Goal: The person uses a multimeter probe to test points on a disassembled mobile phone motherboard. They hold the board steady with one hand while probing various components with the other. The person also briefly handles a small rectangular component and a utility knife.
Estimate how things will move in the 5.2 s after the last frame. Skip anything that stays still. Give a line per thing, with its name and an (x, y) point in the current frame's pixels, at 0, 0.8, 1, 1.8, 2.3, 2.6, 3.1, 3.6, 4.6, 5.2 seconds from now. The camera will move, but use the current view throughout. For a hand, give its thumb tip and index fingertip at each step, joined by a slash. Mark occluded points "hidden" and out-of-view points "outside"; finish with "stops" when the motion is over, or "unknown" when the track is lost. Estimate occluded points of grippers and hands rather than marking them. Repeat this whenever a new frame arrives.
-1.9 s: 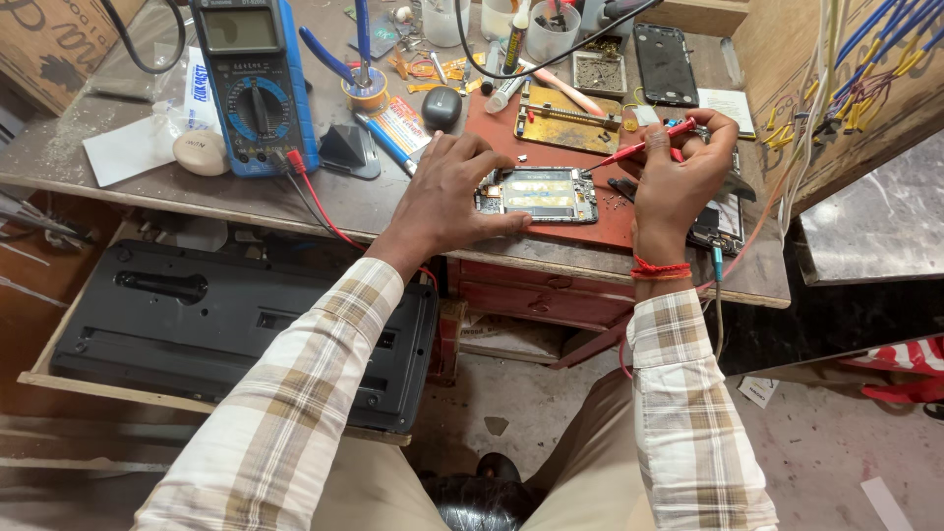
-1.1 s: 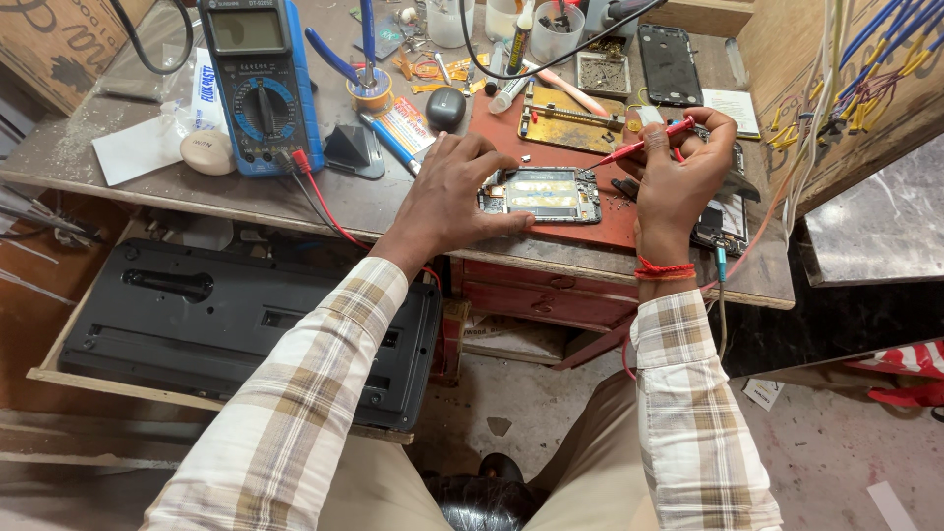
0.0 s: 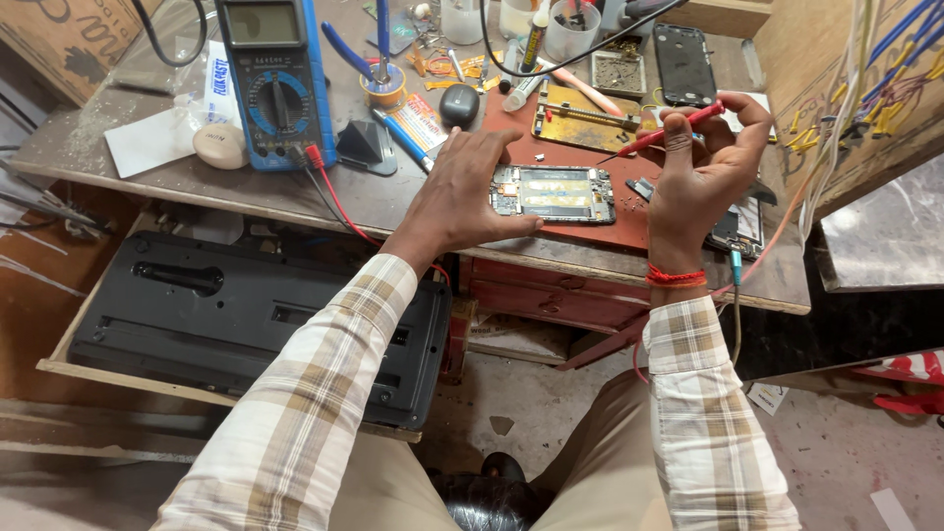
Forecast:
red precision screwdriver: (664, 134) (569, 152) (566, 155) (560, 177) (622, 132) (588, 114) (532, 155) (523, 161) stops
left hand: (536, 223)/(519, 132) (543, 221)/(522, 117) (542, 219)/(522, 129) (546, 220)/(518, 169) (545, 216)/(517, 172) (543, 220)/(513, 133) (539, 222)/(513, 124) stops
right hand: (674, 109)/(718, 95) (559, 147)/(579, 129) (557, 150)/(576, 135) (539, 172)/(555, 168) (626, 117)/(641, 100) (571, 127)/(570, 124) (523, 169)/(517, 158) (521, 175)/(506, 165) (524, 175)/(504, 164) (517, 181)/(496, 169)

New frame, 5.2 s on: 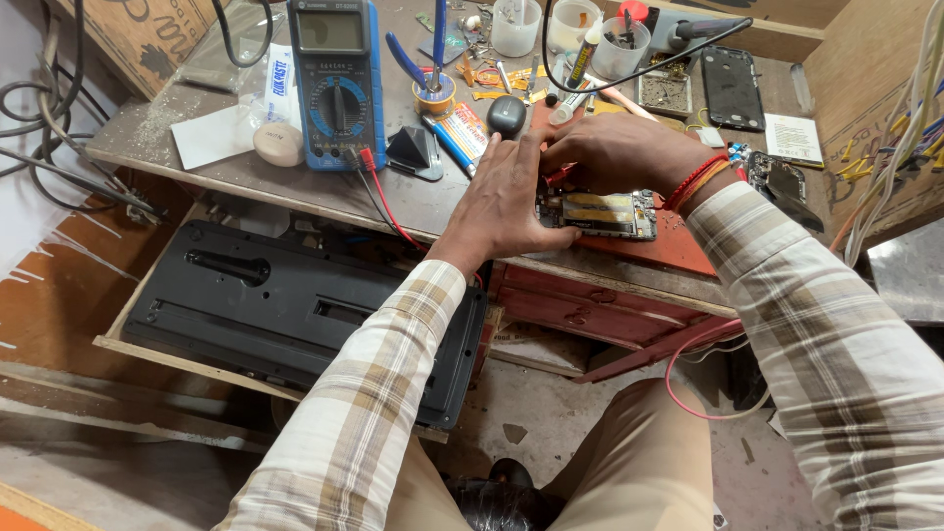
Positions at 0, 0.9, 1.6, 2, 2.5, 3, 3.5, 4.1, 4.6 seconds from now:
red precision screwdriver: (561, 174) (556, 177) (565, 176) (580, 178) (574, 179) (571, 180) (727, 147) (703, 156) (686, 162)
right hand: (555, 192)/(535, 180) (565, 188)/(539, 179) (570, 189)/(549, 175) (583, 190)/(567, 178) (579, 183)/(567, 178) (582, 181)/(560, 169) (787, 92)/(712, 112) (723, 105)/(693, 157) (686, 120)/(679, 162)

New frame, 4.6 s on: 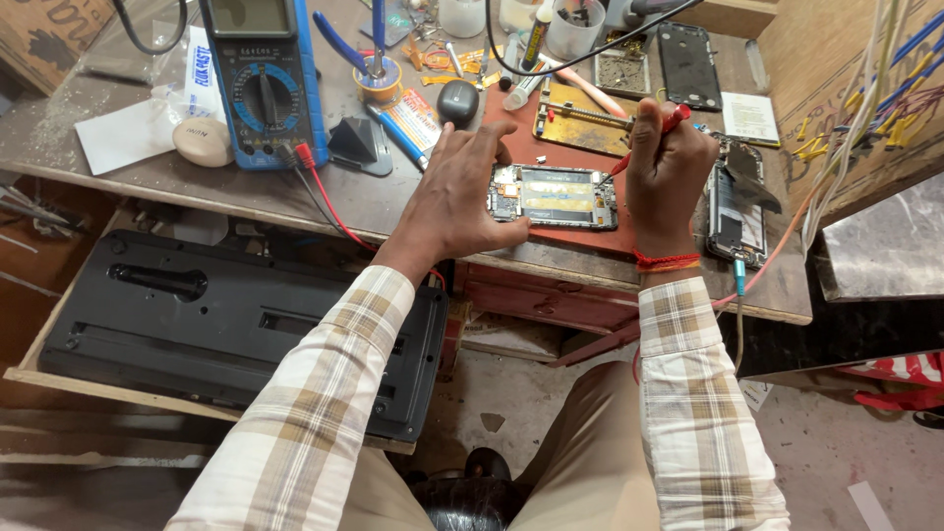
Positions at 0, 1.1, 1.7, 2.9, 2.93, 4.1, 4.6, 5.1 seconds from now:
red precision screwdriver: (646, 145) (686, 165) (658, 182) (682, 171) stops
left hand: (523, 224)/(511, 128) (522, 225)/(519, 160) (523, 228)/(521, 166) (523, 226)/(517, 130) (522, 226)/(516, 130) (520, 224)/(513, 125) stops
right hand: (644, 101)/(639, 145) (680, 153)/(665, 172) (640, 166)/(643, 188) (678, 150)/(665, 168) stops

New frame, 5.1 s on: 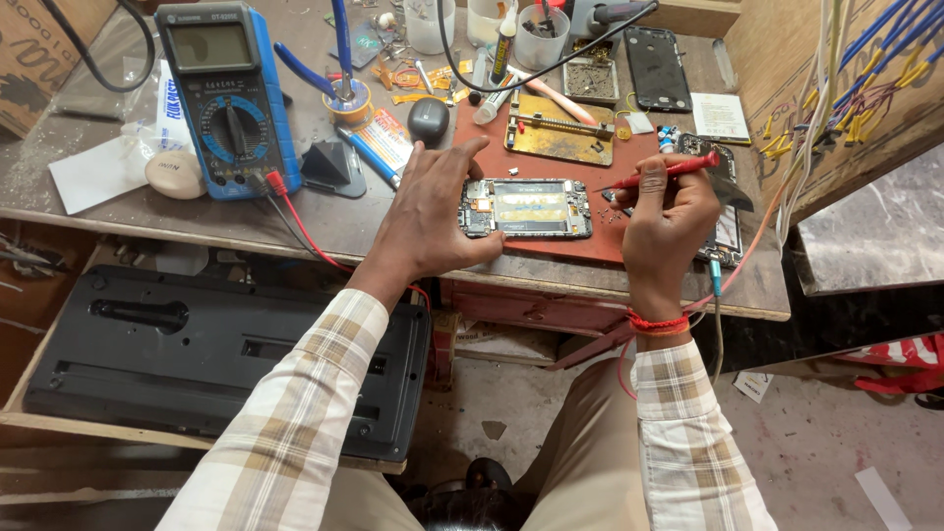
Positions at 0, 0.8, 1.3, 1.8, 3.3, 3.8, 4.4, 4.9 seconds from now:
red precision screwdriver: (661, 174) (655, 173) (662, 175) (675, 180) (593, 176) (590, 188) stops
right hand: (653, 156)/(642, 169) (641, 166)/(637, 174) (658, 151)/(655, 160) (668, 175)/(662, 176) (590, 197)/(592, 180) (589, 206)/(591, 192) (600, 203)/(590, 193) (591, 205)/(596, 200)

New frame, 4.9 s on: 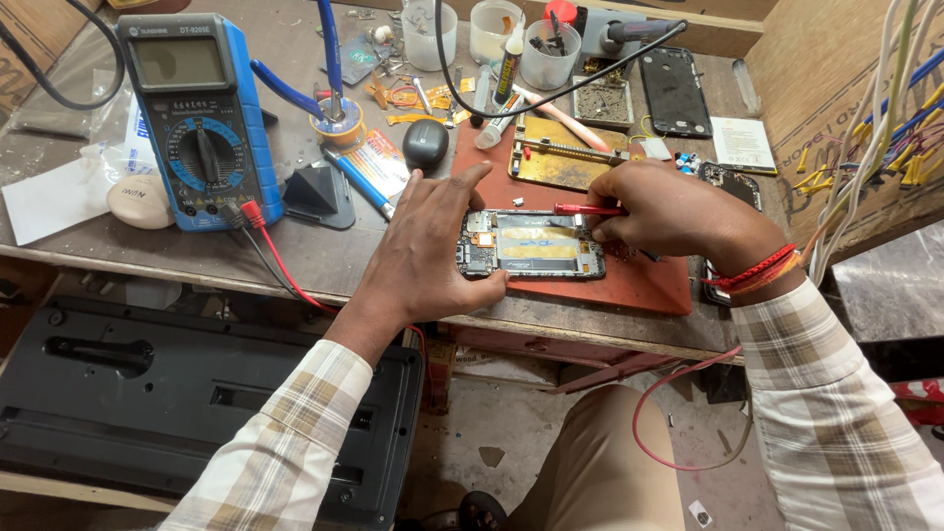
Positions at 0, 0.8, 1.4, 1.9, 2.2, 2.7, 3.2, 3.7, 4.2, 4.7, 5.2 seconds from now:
red precision screwdriver: (593, 209) (602, 210) (596, 218) (634, 198) (616, 201) (608, 189) (601, 188) (680, 151) (706, 247) (669, 282) (672, 259)
left hand: (501, 276)/(483, 164) (500, 277)/(483, 164) (501, 276)/(483, 162) (501, 276)/(483, 163) (502, 277)/(485, 162) (503, 274)/(486, 163) (502, 274)/(486, 165) (500, 274)/(484, 166) (494, 279)/(482, 171) (501, 285)/(491, 208) (526, 282)/(513, 195)
right hand: (601, 233)/(605, 228) (602, 227)/(605, 209) (604, 235)/(598, 219) (619, 218)/(626, 213) (595, 243)/(621, 230) (596, 244)/(622, 226) (593, 245)/(613, 227) (701, 128)/(678, 122) (724, 242)/(732, 240) (664, 275)/(691, 282) (674, 242)/(747, 258)

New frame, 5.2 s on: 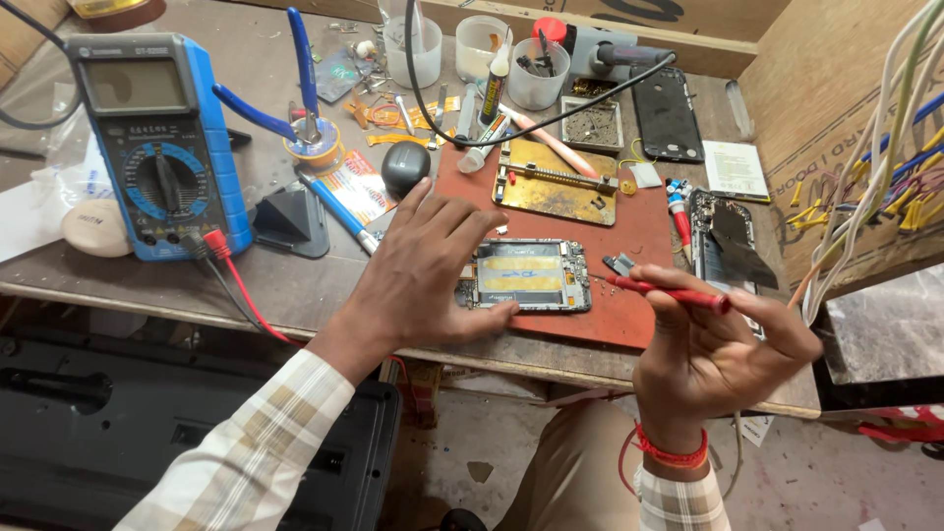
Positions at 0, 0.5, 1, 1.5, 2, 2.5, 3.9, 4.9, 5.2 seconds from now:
red precision screwdriver: (661, 292) (654, 307) (646, 282) (616, 286) (557, 306) (543, 320) (551, 316) (551, 317) (622, 320)
disassembled phone with exposed board: (515, 276) (520, 278) (521, 265) (524, 255) stops
left hand: (511, 309)/(499, 218) (513, 321)/(509, 256) (511, 300)/(508, 248) (507, 286)/(503, 243) stops
right hand: (664, 274)/(739, 294) (661, 309)/(736, 325) (631, 281)/(684, 292) (590, 281)/(623, 289) (565, 309)/(559, 305) (547, 334)/(536, 324) (553, 328)/(540, 324) (553, 331)/(542, 325) (599, 298)/(613, 304)

